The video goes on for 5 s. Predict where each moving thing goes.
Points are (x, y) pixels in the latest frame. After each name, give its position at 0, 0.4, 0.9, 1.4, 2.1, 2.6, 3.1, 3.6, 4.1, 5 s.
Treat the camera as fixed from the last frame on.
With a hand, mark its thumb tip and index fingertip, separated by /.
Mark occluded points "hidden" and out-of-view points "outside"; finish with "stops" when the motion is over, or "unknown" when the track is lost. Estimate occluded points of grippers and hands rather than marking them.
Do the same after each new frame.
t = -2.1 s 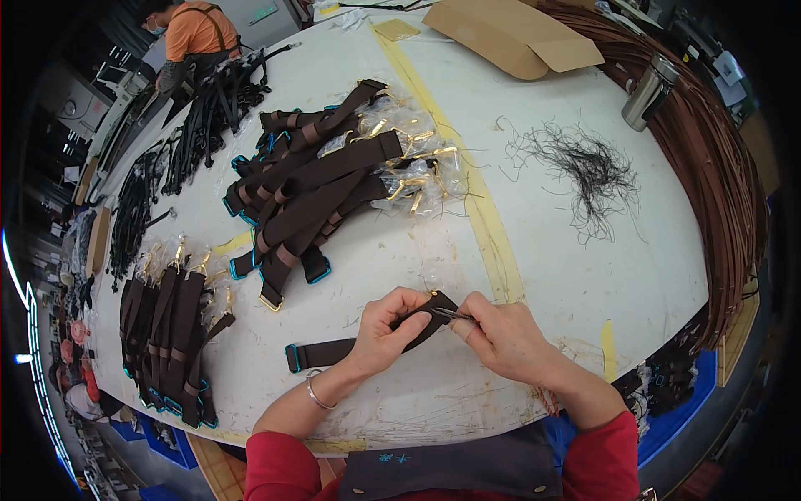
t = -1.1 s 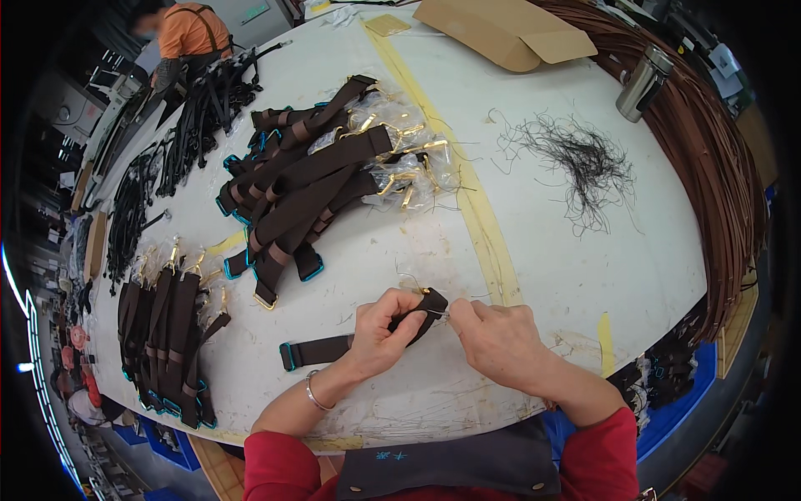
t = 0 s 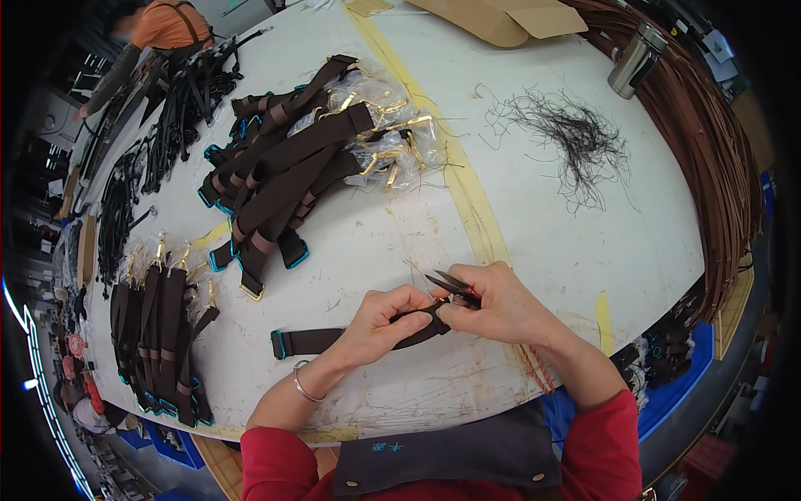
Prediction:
brown strap with gold clasp and blue buckle: (354, 338) (356, 339) (357, 337) (380, 342) (349, 319) (348, 317) (346, 319) (345, 320) (345, 320) (351, 319)
thread snips with orange cord: (459, 291) (453, 304) (466, 301) (476, 278) (476, 265) (467, 330) (451, 309) stops
left hand: (427, 317)/(428, 313) (425, 325)/(434, 314) (407, 308)/(421, 302) (407, 296)/(414, 296) (390, 292)/(384, 281) (417, 310)/(421, 299) (424, 288)/(420, 296) (426, 287)/(422, 297) (429, 290)/(426, 285) (429, 289)/(437, 281)
right hand: (448, 309)/(447, 302) (450, 321)/(458, 309) (442, 323)/(436, 310) (449, 296)/(452, 299) (459, 275)/(470, 248) (465, 343)/(478, 323) (448, 319)/(466, 309) (445, 317)/(463, 313) (451, 314)/(469, 307) (450, 312)/(465, 304)

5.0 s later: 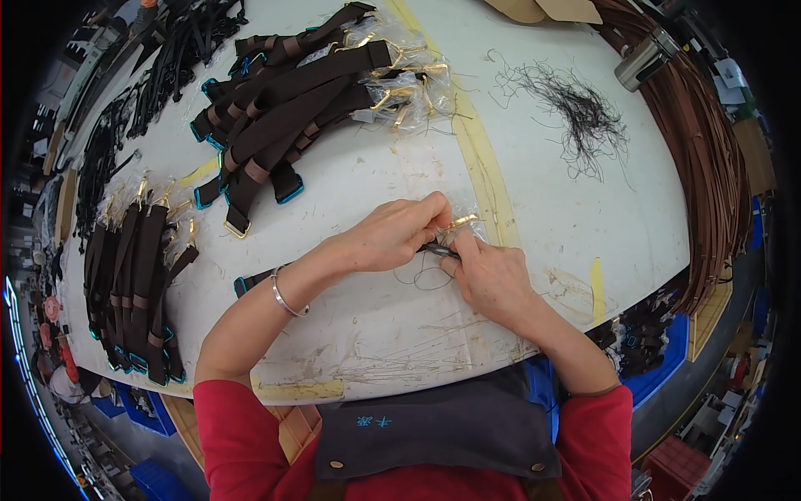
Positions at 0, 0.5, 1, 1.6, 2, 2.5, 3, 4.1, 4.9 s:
brown strap with gold clasp and blue buckle: (344, 259) (344, 259) (337, 262) (338, 266) (337, 266) (337, 267) (337, 267) (336, 271) (339, 275)
thread snips with orange cord: (447, 252) (464, 256) (448, 223) (420, 202) (420, 203) (422, 202) (423, 200) (452, 255) (460, 260)
left hand: (429, 233)/(438, 226) (428, 186)/(425, 166) (395, 262)/(393, 232) (404, 264)/(410, 245) stops
right hand: (447, 261)/(464, 253) (450, 267)/(461, 226) (447, 239)/(443, 214) (430, 222)/(435, 218) (430, 221)/(434, 220) (431, 223)/(431, 223) (429, 225)/(430, 223) (457, 251)/(433, 232) (462, 253)/(434, 233)

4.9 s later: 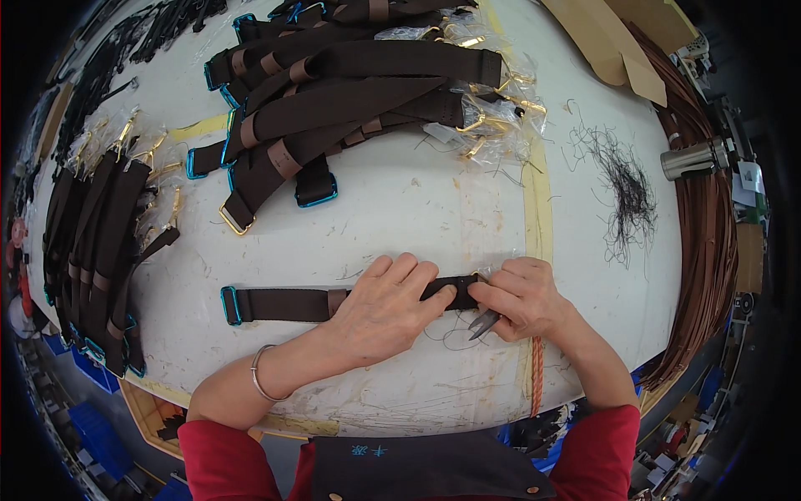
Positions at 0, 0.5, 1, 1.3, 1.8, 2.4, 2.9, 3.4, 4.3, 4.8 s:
thread snips with orange cord: (488, 319) (489, 281) (471, 304) (469, 308) (502, 288) (464, 312) (510, 283) (484, 293) (507, 262) (522, 257)
left hand: (423, 310)/(445, 294) (422, 311)/(446, 294) (415, 316)/(443, 294) (402, 316)/(435, 297) (402, 310)/(434, 297) (400, 300)/(425, 304) (400, 312)/(430, 296) (429, 309)/(434, 277) (435, 264)/(456, 239) (424, 263)/(462, 244)
right hand: (489, 310)/(472, 287) (487, 292)/(480, 277) (488, 294)/(488, 285) (489, 294)/(490, 289) (510, 277)/(505, 269) (486, 297)/(489, 291) (521, 270)/(523, 263) (488, 303)/(489, 279) (473, 271)/(467, 267) (478, 271)/(484, 278)

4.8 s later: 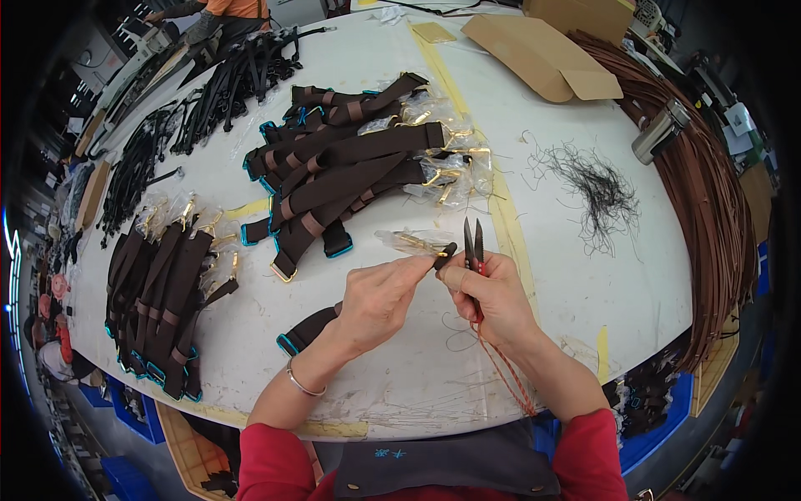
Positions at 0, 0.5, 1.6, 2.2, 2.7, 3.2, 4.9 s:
brown strap with gold clasp and blue buckle: (363, 307) (366, 308) (379, 308) (391, 329) (379, 335) stops
thread snips with orange cord: (474, 257) (480, 258) (477, 265) (504, 276) (490, 289) (507, 289) (469, 299)
left hand: (412, 278)/(429, 256) (415, 294)/(435, 272) (412, 274)/(428, 252) (411, 308)/(386, 310) (424, 326)/(415, 308) (431, 320)/(427, 310) (439, 307)/(436, 312)
right hand: (443, 272)/(451, 277) (455, 283)/(467, 285) (450, 287)/(438, 236) (493, 297)/(500, 286) (490, 300)/(490, 287) (500, 299)/(508, 297) (480, 301)/(480, 294)

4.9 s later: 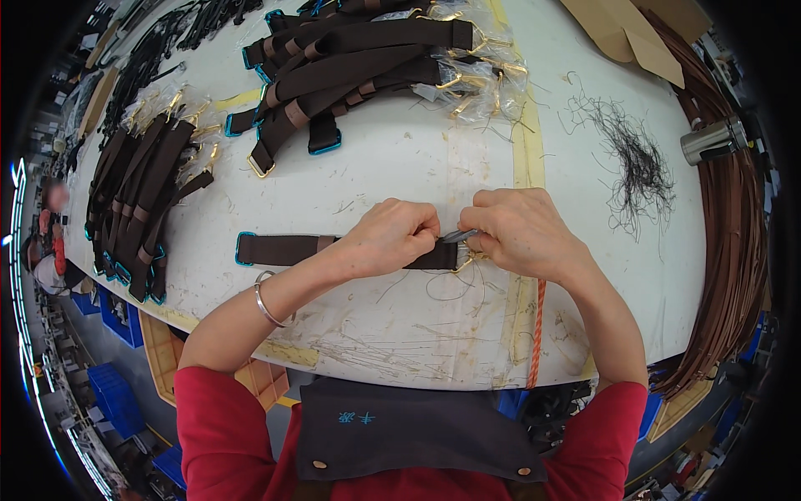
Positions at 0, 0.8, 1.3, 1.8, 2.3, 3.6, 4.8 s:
brown strap with gold clasp and blue buckle: (350, 253) (351, 252) (349, 250) (347, 249) (347, 249) (366, 245) (361, 242)
thread snips with orange cord: (466, 234) (467, 233) (480, 224) (457, 281) (456, 278) (475, 277) (496, 267)
left hand: (428, 235)/(425, 240) (427, 234)/(424, 240) (430, 231)/(426, 239) (438, 236)/(437, 247) (442, 237)/(439, 248) (461, 239)/(462, 234) (490, 165)/(482, 163)
right hand: (479, 241)/(480, 232) (477, 237)/(475, 232) (489, 239)/(488, 223) (456, 295)/(470, 292) (458, 292)/(469, 291) (468, 290)/(487, 280) (484, 277)/(502, 254)

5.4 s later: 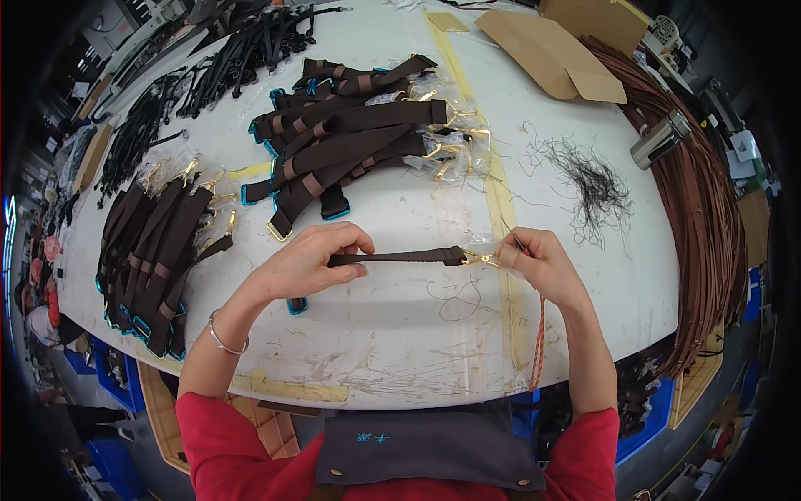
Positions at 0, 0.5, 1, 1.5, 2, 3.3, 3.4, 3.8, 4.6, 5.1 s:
brown strap with gold clasp and blue buckle: (376, 258) (347, 347) (342, 319) (357, 333) stops
thread snips with orange cord: (522, 247) (439, 283) (428, 342) (516, 244) (452, 114) (499, 230) (493, 235) (464, 245) (454, 252) (453, 254)
brown strap with gold clasp and blue buckle: (369, 116) (369, 116) (369, 116) (369, 116) (364, 117) (361, 262) stops
left hand: (358, 274)/(364, 255) (340, 376)/(362, 338) (288, 321)/(299, 299) (338, 248)/(334, 221) (327, 122)/(332, 110) (451, 252)/(446, 248) (447, 250)/(443, 247) (440, 246)/(440, 245) stops
right hand: (498, 251)/(502, 262) (442, 284)/(450, 274) (429, 349)/(429, 326) (487, 245)/(475, 241) (447, 118)/(448, 109) (488, 240)/(496, 237) (486, 245)/(493, 240) (467, 256)/(464, 245) (465, 259)/(463, 253) (464, 260)/(460, 252)

